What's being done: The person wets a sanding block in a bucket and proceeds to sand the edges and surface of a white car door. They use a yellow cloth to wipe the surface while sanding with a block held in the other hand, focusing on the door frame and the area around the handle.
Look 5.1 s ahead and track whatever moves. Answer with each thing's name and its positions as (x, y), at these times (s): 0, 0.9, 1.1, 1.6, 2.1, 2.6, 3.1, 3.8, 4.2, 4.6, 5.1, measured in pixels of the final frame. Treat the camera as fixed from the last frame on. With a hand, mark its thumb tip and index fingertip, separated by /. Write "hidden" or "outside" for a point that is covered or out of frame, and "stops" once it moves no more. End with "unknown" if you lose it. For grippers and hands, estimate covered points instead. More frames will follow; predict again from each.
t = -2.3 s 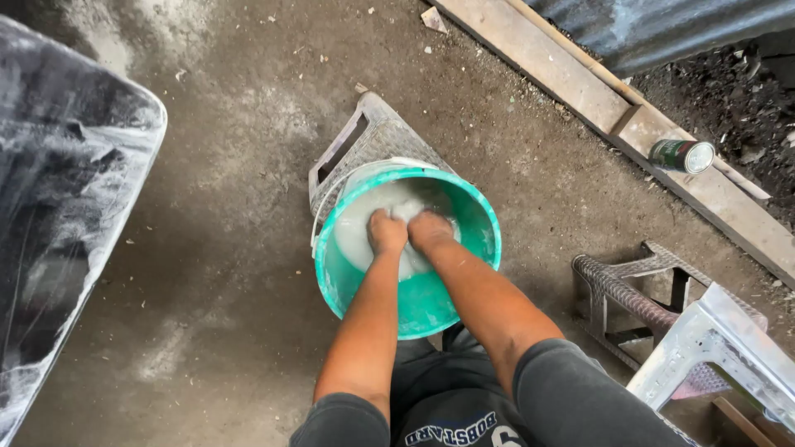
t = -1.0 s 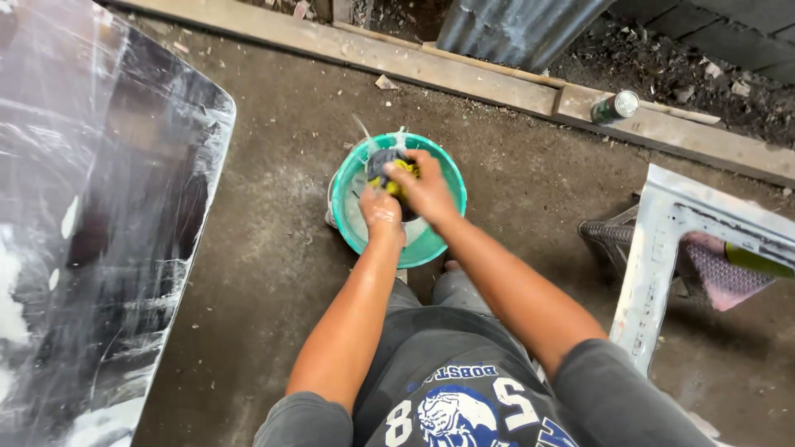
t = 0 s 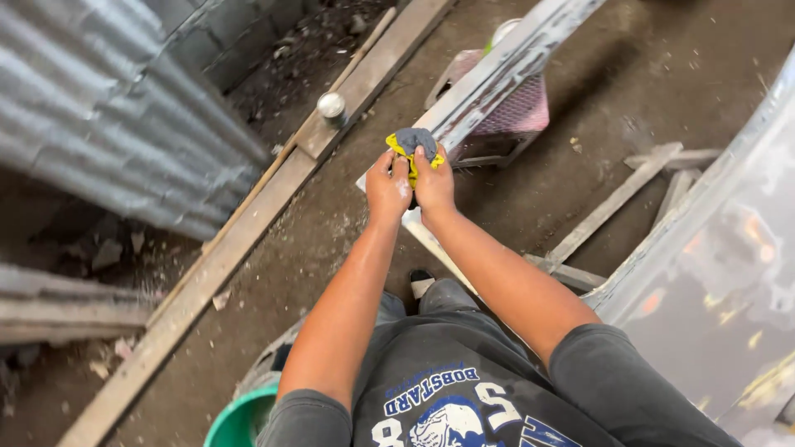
yellow and grey cloth: (412, 147) (453, 92) (469, 73) (500, 68) (540, 11) outside outside outside outside outside outside
left hand: (402, 159)/(403, 151) (437, 92)/(445, 92) (452, 78)/(461, 76) (481, 63)/(489, 61) (522, 11)/(530, 14) outside outside outside outside outside outside
right hand: (420, 148)/(418, 139) (456, 92)/(468, 90) (474, 74)/(485, 71) (500, 72)/(515, 78) (541, 9)/(549, 16) outside outside outside outside outside outside

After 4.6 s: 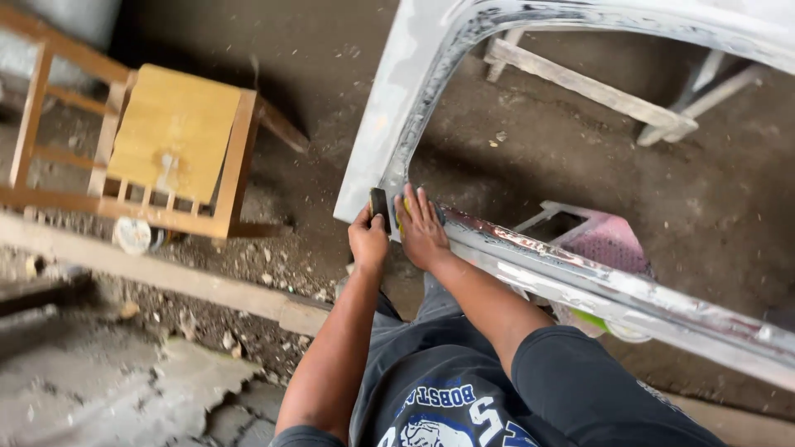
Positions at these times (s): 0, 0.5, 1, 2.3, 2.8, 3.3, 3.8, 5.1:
yellow and grey cloth: (401, 211) (407, 208) (483, 248) (473, 265) (475, 250) (490, 258) stops
dark sanding block: (379, 207) (399, 173) (429, 213) (466, 232) (477, 227) (472, 228) (474, 228) (479, 233)
left hand: (380, 216)/(377, 199) (388, 182)/(399, 164) (407, 215)/(429, 211) (439, 226)/(463, 231) (444, 220)/(469, 227) (444, 219)/(468, 228) (448, 220)/(472, 226) (452, 224)/(476, 230)
right hand: (406, 228)/(399, 196) (383, 220)/(392, 191) (462, 246)/(492, 244) (463, 252)/(483, 271) (472, 245)/(487, 268) (491, 259)/(496, 275) stops

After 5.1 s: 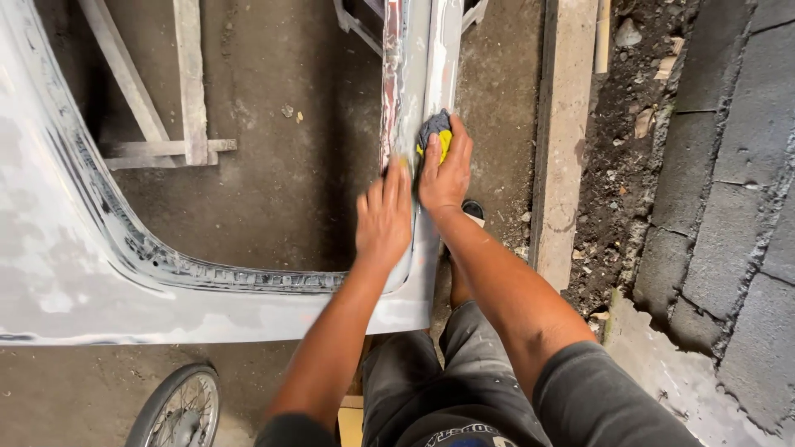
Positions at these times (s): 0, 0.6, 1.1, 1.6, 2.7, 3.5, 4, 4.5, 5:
yellow and grey cloth: (435, 135) (434, 134) (415, 58) outside outside (438, 105) stops
dark sanding block: (401, 163) (400, 188) (396, 147) (402, 42) (406, 28) (399, 161) (402, 144) (403, 100) (401, 163)
left hand: (401, 202)/(399, 168) (400, 230)/(400, 197) (401, 188)/(398, 151) (408, 90)/(403, 50) (412, 80)/(408, 36) (403, 190)/(401, 159) (406, 184)/(403, 150) (405, 141)/(402, 102) (403, 202)/(402, 168)
right hand: (434, 134)/(454, 114) (437, 136)/(456, 116) (412, 75)/(419, 45) outside outside (440, 111)/(457, 90) stops

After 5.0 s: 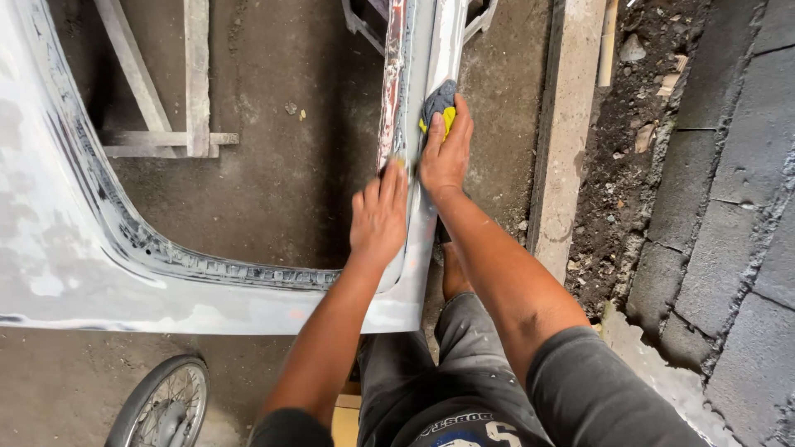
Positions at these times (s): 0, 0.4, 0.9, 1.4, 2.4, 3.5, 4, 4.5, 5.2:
yellow and grey cloth: (440, 108) (433, 159) (429, 160) (429, 158) (429, 161) (399, 159) (413, 269) (382, 217) (412, 177)
dark sanding block: (397, 164) (391, 229) (389, 228) (392, 197) (397, 142) (383, 252) (351, 265) (329, 277) (384, 225)
left hand: (399, 203)/(399, 169) (384, 265)/(388, 233) (386, 264)/(388, 232) (391, 234)/(391, 201) (403, 178)/(398, 144) (372, 283)/(380, 256) (354, 291)/(352, 269) (333, 300)/(328, 277) (386, 256)/(388, 231)
right hand: (440, 114)/(461, 93) (431, 163)/(453, 144) (428, 167)/(450, 146) (428, 167)/(449, 147) (428, 168)/(450, 147) (395, 185)/(404, 149) (379, 281)/(380, 249) (403, 235)/(378, 209) (413, 193)/(416, 166)

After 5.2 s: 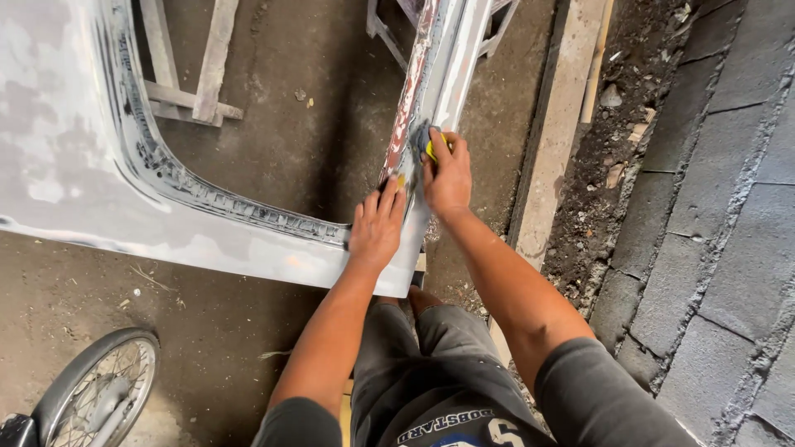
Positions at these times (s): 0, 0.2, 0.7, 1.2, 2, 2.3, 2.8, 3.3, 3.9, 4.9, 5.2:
yellow and grey cloth: (430, 140) (430, 142) (428, 143) (415, 172) (303, 225) (248, 230) (204, 234) (108, 173) (75, 178) (7, 68) (61, 63)
dark sanding block: (396, 183) (395, 191) (393, 191) (377, 210) (227, 219) (164, 201) (184, 218) (85, 149) (34, 104) (97, 63) (85, 80)
left hand: (393, 214)/(399, 189) (392, 226)/(397, 199) (390, 222)/(396, 197) (365, 234)/(375, 217) (235, 243)/(223, 219) (187, 227)/(167, 203) (207, 259)/(190, 230) (106, 199)/(90, 162) (47, 151)/(28, 115) (20, 82)/outside (76, 61)/(45, 16)
right hand: (428, 156)/(435, 130) (428, 159)/(433, 132) (424, 159)/(429, 131) (414, 192)/(417, 163) (304, 230)/(316, 211) (243, 224)/(248, 205) (217, 258)/(199, 227) (115, 196)/(106, 160) (72, 189)/(101, 160) (136, 84)/(157, 79) (129, 108)/(147, 98)

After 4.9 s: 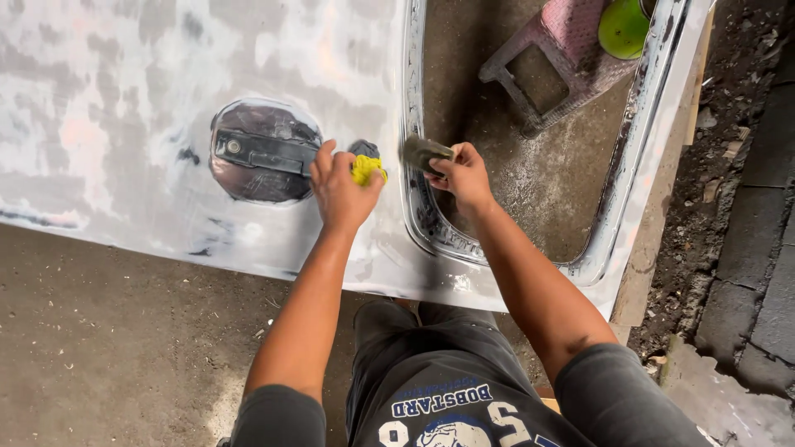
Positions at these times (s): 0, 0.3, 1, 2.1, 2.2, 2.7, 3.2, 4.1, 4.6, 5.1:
yellow and grey cloth: (365, 164) (389, 155) (399, 73) (375, 91) (354, 76) (356, 78) (358, 80) (385, 72) stops
dark sanding block: (425, 154) (417, 167) (421, 132) (425, 132) (422, 123) (422, 74) (423, 53) (420, 64) (424, 87) (426, 105)
left hand: (373, 173)/(352, 159) (398, 152)/(384, 122) (411, 76)/(390, 47) (379, 85)/(367, 80) (357, 68)/(340, 55) (371, 74)/(338, 44) (371, 77)/(342, 50) (394, 72)/(371, 34) stops
right hand: (430, 163)/(442, 158) (426, 182)/(437, 173) (423, 138)/(428, 141) (423, 141)/(430, 142) (420, 133)/(430, 136) (420, 87)/(433, 84) (420, 66)/(434, 65) (420, 73)/(432, 72) (424, 98)/(435, 96) (425, 117)/(438, 117)

